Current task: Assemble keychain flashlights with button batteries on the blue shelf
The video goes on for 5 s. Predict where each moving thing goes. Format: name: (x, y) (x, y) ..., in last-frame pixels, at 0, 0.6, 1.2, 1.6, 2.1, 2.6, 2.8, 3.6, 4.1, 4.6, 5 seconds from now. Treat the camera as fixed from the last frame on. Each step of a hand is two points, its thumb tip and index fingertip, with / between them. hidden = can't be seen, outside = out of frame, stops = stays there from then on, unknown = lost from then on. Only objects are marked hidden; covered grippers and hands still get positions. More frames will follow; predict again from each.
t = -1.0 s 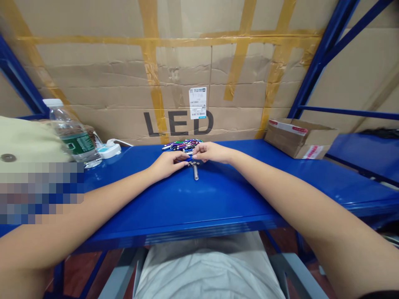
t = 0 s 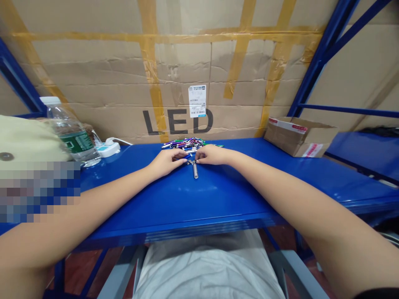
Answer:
blue keychain flashlight: (190, 157) (188, 157) (187, 155) (186, 151) (201, 147) (196, 154) (194, 153) (173, 146) (179, 152) (184, 157) (186, 158)
left hand: (186, 161)/(189, 156) (186, 161)/(190, 157) (186, 159)/(188, 155) (185, 156)/(186, 152) (173, 153)/(173, 151) (179, 158)/(178, 158) (185, 161)/(185, 161) (175, 149)/(174, 147) (179, 156)/(179, 154) (183, 161)/(184, 157) (185, 162)/(187, 159)
right hand: (199, 162)/(197, 163) (193, 157)/(191, 156) (194, 156)/(190, 155) (191, 153)/(188, 147) (197, 145)/(198, 145) (200, 148)/(199, 148) (197, 147)/(196, 147) (188, 162)/(177, 166) (193, 156)/(187, 155) (195, 154)/(192, 153) (192, 156)/(193, 153)

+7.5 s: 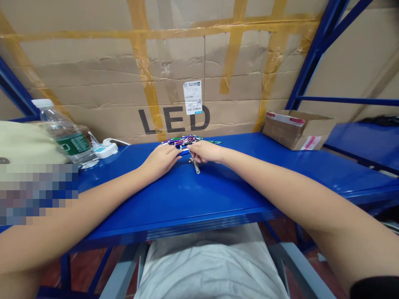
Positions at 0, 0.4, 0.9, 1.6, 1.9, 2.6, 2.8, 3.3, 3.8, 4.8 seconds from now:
blue keychain flashlight: (183, 153) (184, 151) (184, 152) (179, 149) (177, 145) (176, 147) (181, 157) (177, 154) (178, 149) (181, 149)
left hand: (181, 156)/(181, 155) (181, 154)/(183, 153) (182, 155)/(183, 155) (182, 152)/(181, 148) (180, 146)/(178, 149) (178, 149)/(184, 143) (180, 153)/(187, 152) (175, 151)/(183, 149) (182, 153)/(183, 145) (182, 151)/(182, 148)
right hand: (187, 146)/(192, 156) (209, 134)/(211, 139) (218, 147)/(219, 150) (192, 144)/(194, 147) (184, 139)/(186, 143) (187, 152)/(188, 151) (188, 156)/(189, 156) (186, 149)/(188, 155) (189, 149)/(190, 151) (189, 146)/(189, 150)

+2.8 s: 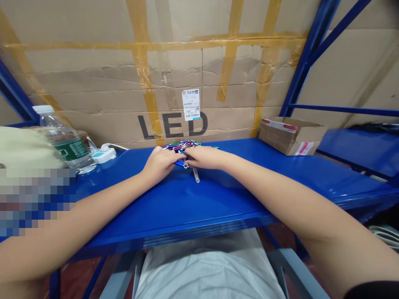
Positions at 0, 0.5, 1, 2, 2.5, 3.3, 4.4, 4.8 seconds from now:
blue keychain flashlight: (180, 163) (175, 159) (176, 155) (179, 154) (183, 153) (178, 139) (168, 145) (168, 145)
left hand: (178, 158)/(185, 157) (174, 156)/(181, 154) (181, 159)/(181, 151) (180, 157)/(180, 154) (181, 157)/(179, 156) (180, 139)/(180, 139) (174, 158)/(176, 159) (181, 159)/(186, 158)
right hand: (186, 162)/(187, 162) (184, 154)/(186, 160) (187, 155)/(188, 156) (187, 152)/(187, 155) (188, 152)/(187, 156) (214, 147)/(217, 143) (218, 143)/(220, 141) (217, 144)/(220, 141)

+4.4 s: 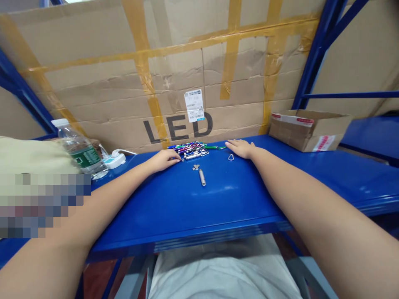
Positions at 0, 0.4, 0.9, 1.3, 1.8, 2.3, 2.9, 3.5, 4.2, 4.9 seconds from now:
left hand: (180, 161)/(182, 162) (187, 161)/(192, 160) (164, 150)/(169, 150) (170, 153)/(172, 152) (192, 160)/(194, 162) (191, 160)/(192, 162) (192, 165)/(197, 164) (192, 167)/(198, 166) (193, 166)/(194, 167) (193, 164)/(197, 164)
right hand: (225, 142)/(227, 140) (223, 144)/(227, 140) (212, 148)/(211, 144) (203, 154)/(195, 154) (209, 164)/(198, 164) (208, 166)/(197, 162) (207, 161)/(196, 161) (207, 162)/(200, 163) stops

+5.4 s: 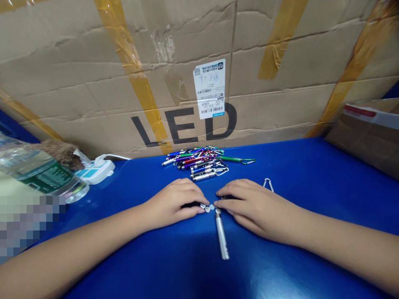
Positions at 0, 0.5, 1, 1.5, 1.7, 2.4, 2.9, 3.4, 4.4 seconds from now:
silver flashlight barrel: (222, 238) (222, 238) (222, 240) (216, 232) (215, 233) (204, 197) (204, 194) (209, 201) (205, 191)
left hand: (204, 211)/(210, 206) (204, 211)/(210, 206) (205, 227)/(223, 230) (204, 231)/(222, 226) (208, 243)/(220, 227) (196, 203)/(210, 191) (197, 199)/(209, 189) (201, 203)/(213, 197) (200, 197)/(207, 193)
right hand: (231, 210)/(214, 208) (230, 211)/(214, 204) (229, 211)/(215, 206) (230, 206)/(218, 206) (232, 204)/(219, 204) (234, 204)/(240, 206) (238, 198)/(237, 201) (228, 201)/(220, 198) (226, 205)/(217, 206)

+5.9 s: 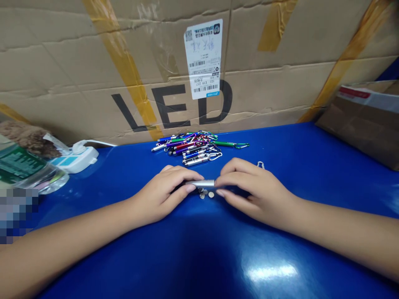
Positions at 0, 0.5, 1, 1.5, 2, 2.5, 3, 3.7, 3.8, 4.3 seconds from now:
silver flashlight barrel: (202, 184) (198, 177) (196, 176) (199, 178) (200, 180) (201, 181) (203, 188) (201, 183) (199, 180) (198, 179)
button battery: (205, 192) (205, 192) (207, 193) (214, 196) (216, 195) (217, 198) (214, 182) hidden hidden hidden
button battery: (211, 194) (211, 194) (214, 195) (218, 197) (218, 203) (218, 203) (218, 203) (218, 203) (218, 202) (216, 194)
right hand: (222, 188)/(213, 190) (219, 190)/(209, 186) (215, 201)/(205, 195) (216, 199)/(211, 198) (221, 194)/(213, 195) (221, 194)/(218, 199) (214, 179)/(216, 183) (218, 190)/(215, 189) (217, 200)/(213, 195) (216, 193)/(217, 194)

